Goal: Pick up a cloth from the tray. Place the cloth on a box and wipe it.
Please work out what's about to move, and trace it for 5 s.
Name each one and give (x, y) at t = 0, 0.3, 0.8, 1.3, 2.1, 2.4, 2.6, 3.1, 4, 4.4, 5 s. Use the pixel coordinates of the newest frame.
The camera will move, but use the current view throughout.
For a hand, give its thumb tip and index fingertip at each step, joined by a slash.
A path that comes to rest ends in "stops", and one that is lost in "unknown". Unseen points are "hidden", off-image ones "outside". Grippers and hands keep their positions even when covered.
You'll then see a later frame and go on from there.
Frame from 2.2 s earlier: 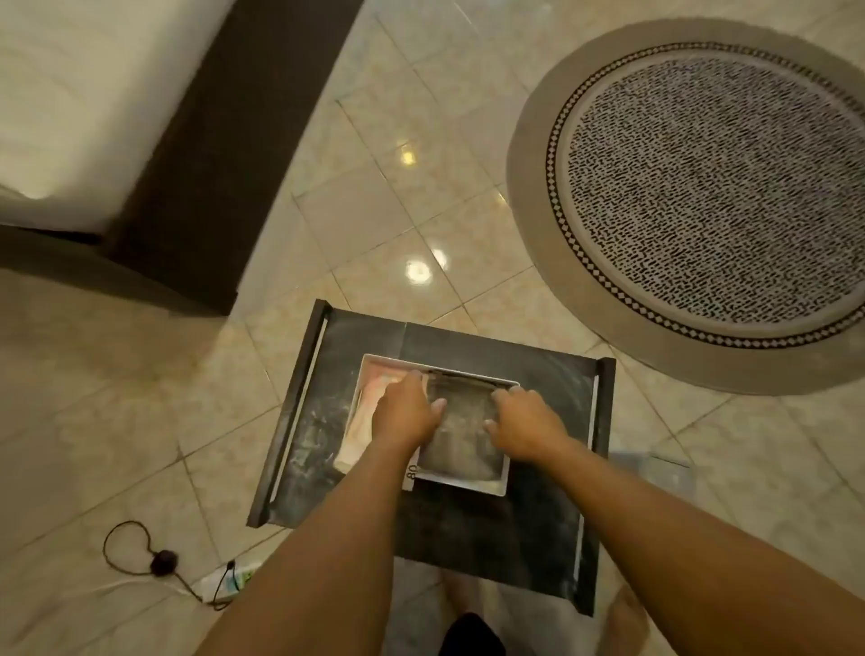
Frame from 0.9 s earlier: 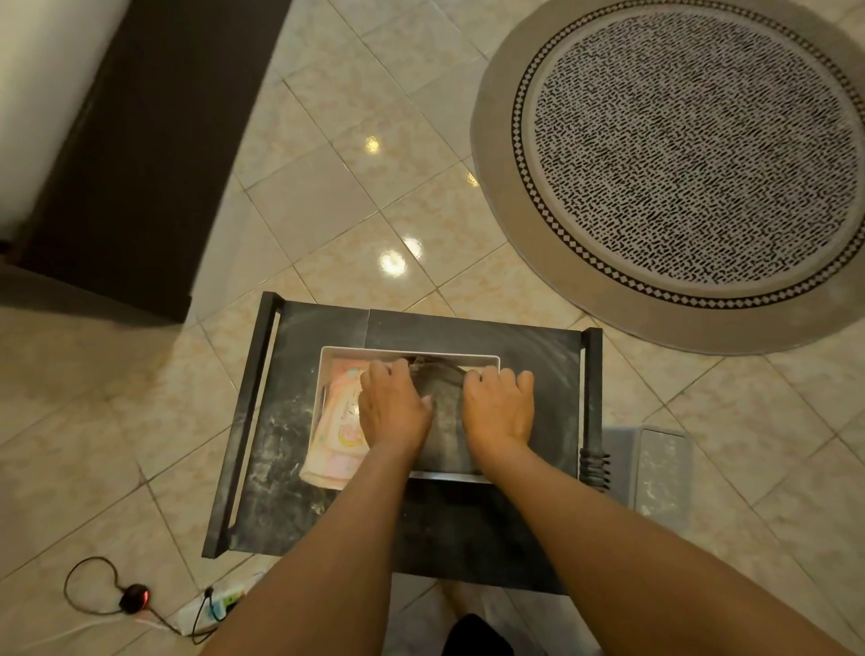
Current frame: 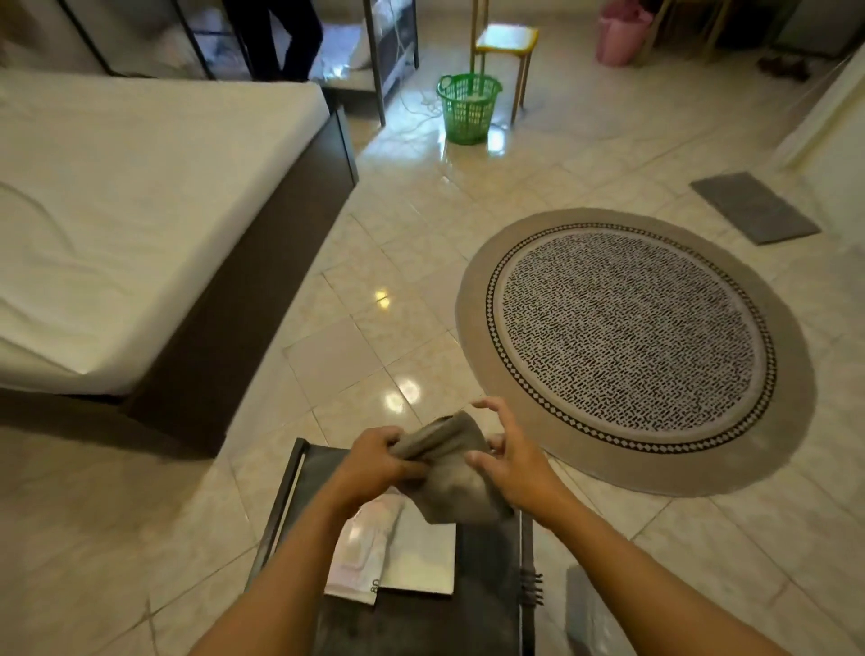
folded gray cloth: (451, 469) (568, 410) outside outside (646, 551) (630, 579) (648, 632) outside (613, 616) (611, 626) (599, 633)
left hand: (431, 470)/(417, 462) (520, 364)/(485, 335) outside/(811, 287) outside/(813, 352) (637, 554)/(625, 500) (613, 593)/(608, 536) (627, 650)/(623, 583) outside (607, 629)/(601, 576) (632, 645)/(636, 606) (625, 638)/(615, 596)
right hand: (466, 453)/(469, 403) (603, 377)/(613, 305) outside outside (669, 579)/(659, 513) (654, 609)/(644, 544) outside/(664, 595) outside (645, 615)/(644, 581) (637, 625)/(638, 585) (632, 646)/(627, 596)

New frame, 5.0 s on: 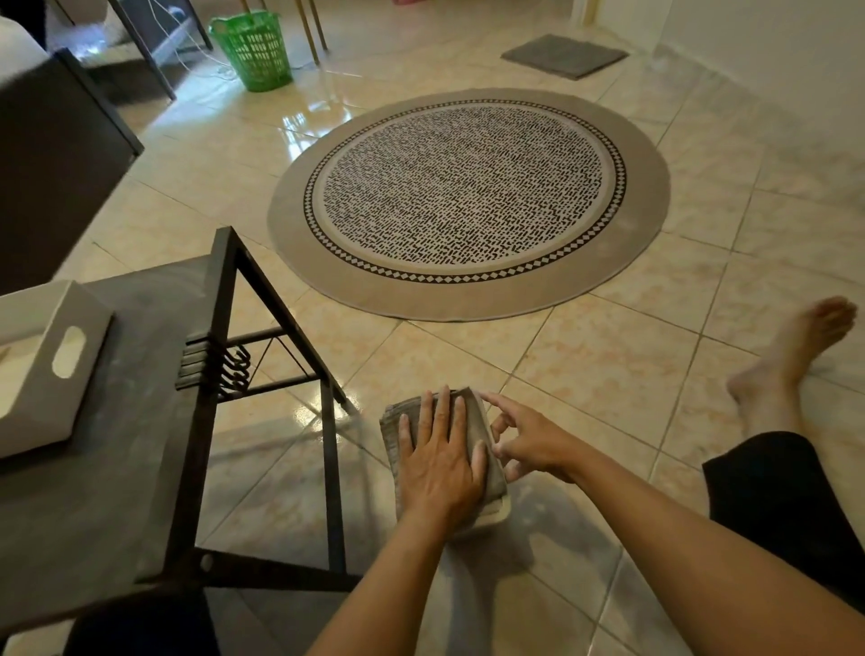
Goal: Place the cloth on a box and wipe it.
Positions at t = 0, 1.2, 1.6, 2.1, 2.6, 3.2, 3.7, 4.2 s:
folded gray cloth: (443, 453) (439, 446) (438, 440) (432, 438) (435, 441) (435, 441) (441, 457) (429, 442)
left hand: (480, 441)/(454, 393) (481, 432)/(462, 386) (477, 436)/(457, 388) (453, 426)/(432, 378) (473, 436)/(450, 389) (455, 433)/(426, 390) (477, 446)/(458, 398) (461, 431)/(443, 386)
right hand: (499, 452)/(476, 391) (497, 450)/(474, 391) (491, 449)/(472, 392) (484, 447)/(464, 386) stops

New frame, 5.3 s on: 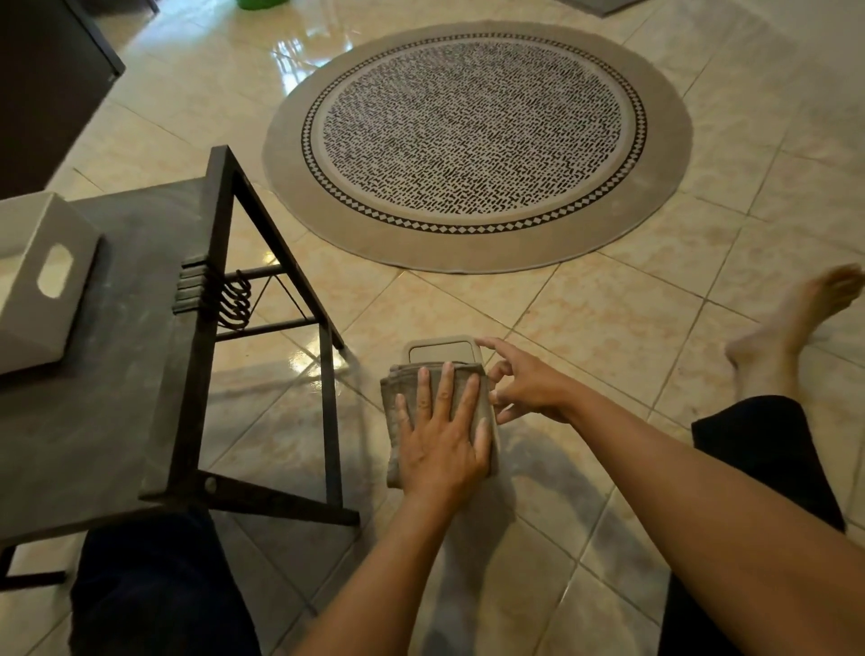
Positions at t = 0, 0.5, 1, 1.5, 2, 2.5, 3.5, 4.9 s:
folded gray cloth: (438, 423) (437, 418) (439, 414) (439, 405) (438, 398) (445, 395) (429, 403) (449, 390)
small gray lidded plastic box: (446, 372) (446, 372) (446, 372) (446, 372) (446, 372) (446, 372) (477, 357) (418, 393)
left hand: (484, 417)/(468, 370) (475, 415)/(456, 366) (482, 410)/(471, 363) (485, 404)/(476, 357) (471, 396)/(454, 343) (481, 389)/(476, 342) (464, 401)/(460, 351) (486, 379)/(472, 332)
right hand: (495, 402)/(470, 341) (489, 400)/(475, 340) (496, 408)/(477, 340) (496, 407)/(479, 339) (491, 402)/(469, 335) (490, 401)/(466, 336) (493, 339)/(470, 308) (505, 385)/(481, 344)

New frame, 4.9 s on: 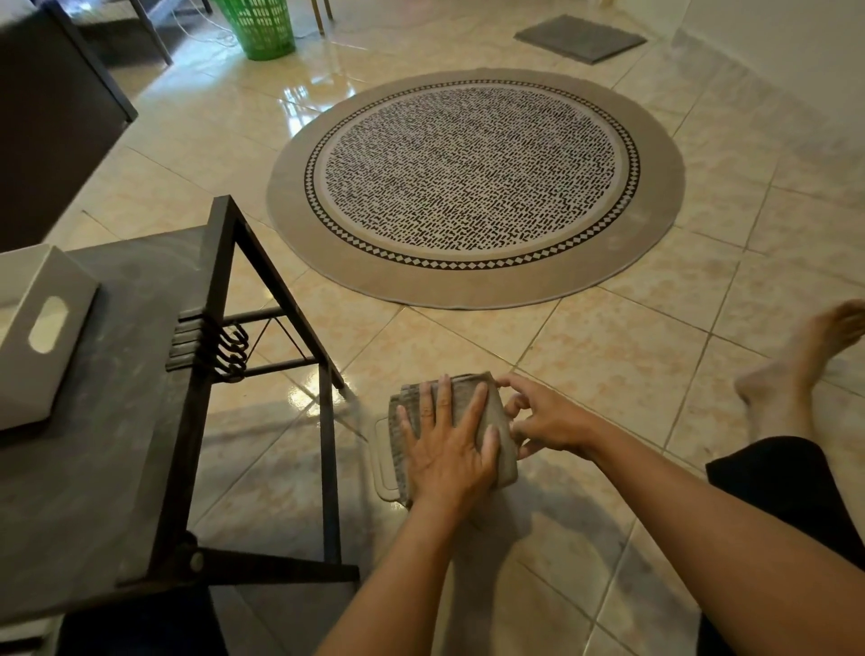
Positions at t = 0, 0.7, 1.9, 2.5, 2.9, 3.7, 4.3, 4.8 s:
folded gray cloth: (453, 437) (435, 454) (446, 438) (401, 434) (437, 453) (397, 433) (403, 438) (423, 436)
small gray lidded plastic box: (422, 460) (458, 428) (458, 428) (458, 428) (458, 428) (458, 428) (463, 429) (474, 436)
left hand: (491, 425)/(476, 375) (480, 445)/(461, 395) (490, 432)/(483, 383) (441, 418)/(416, 370) (484, 448)/(467, 395) (434, 415)/(416, 371) (435, 414)/(405, 375) (460, 429)/(445, 383)
right hand: (511, 430)/(485, 387) (504, 428)/(484, 388) (503, 432)/(484, 387) (500, 432)/(483, 377) (500, 433)/(487, 375) (497, 431)/(480, 382) (496, 443)/(493, 389) (471, 388)/(454, 379)

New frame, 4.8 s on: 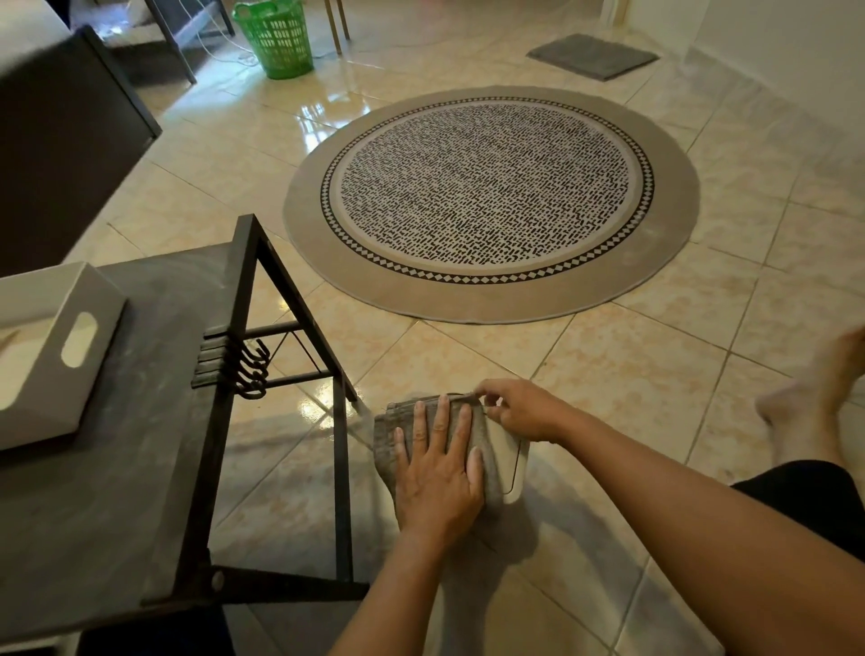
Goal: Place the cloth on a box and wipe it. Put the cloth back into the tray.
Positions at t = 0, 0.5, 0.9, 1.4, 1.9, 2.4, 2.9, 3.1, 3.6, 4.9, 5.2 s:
folded gray cloth: (438, 453) (441, 447) (444, 448) (448, 458) (462, 457) (455, 436) (467, 485) (468, 461) (451, 457) (409, 397) (350, 344)
small gray lidded plastic box: (493, 457) (499, 470) (503, 469) (490, 489) (459, 468) stops
left hand: (475, 447)/(460, 400) (482, 429)/(458, 388) (492, 438)/(469, 390) (472, 444)/(458, 395) (501, 458)/(495, 407) (490, 429)/(482, 380) (506, 482)/(482, 427) (505, 452)/(486, 401) (482, 450)/(460, 402) (416, 403)/(410, 394) (293, 319)/(270, 308)
right hand: (486, 405)/(469, 396) (518, 439)/(506, 405) (510, 433)/(485, 386) (507, 440)/(483, 382) (502, 446)/(481, 385) (506, 443)/(481, 385) (504, 447)/(486, 391) (510, 448)/(482, 394) (505, 450)/(486, 390) (482, 378)/(490, 342) (368, 297)/(377, 243)

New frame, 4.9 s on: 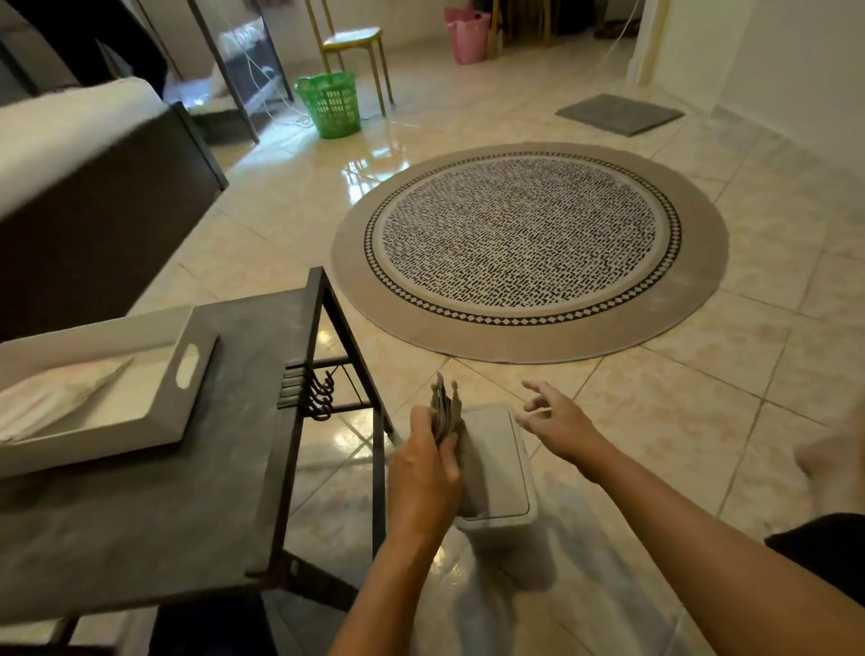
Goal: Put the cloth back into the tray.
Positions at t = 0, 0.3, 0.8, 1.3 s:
folded gray cloth: (447, 426) (408, 377) (94, 346) (125, 373)
left hand: (453, 432)/(448, 423) (369, 357)/(358, 348) (33, 333)/(8, 326) (77, 373)/(48, 355)
right hand: (511, 413)/(519, 380) (422, 341)/(428, 296) (153, 340)/(130, 313) (127, 323)/(128, 280)

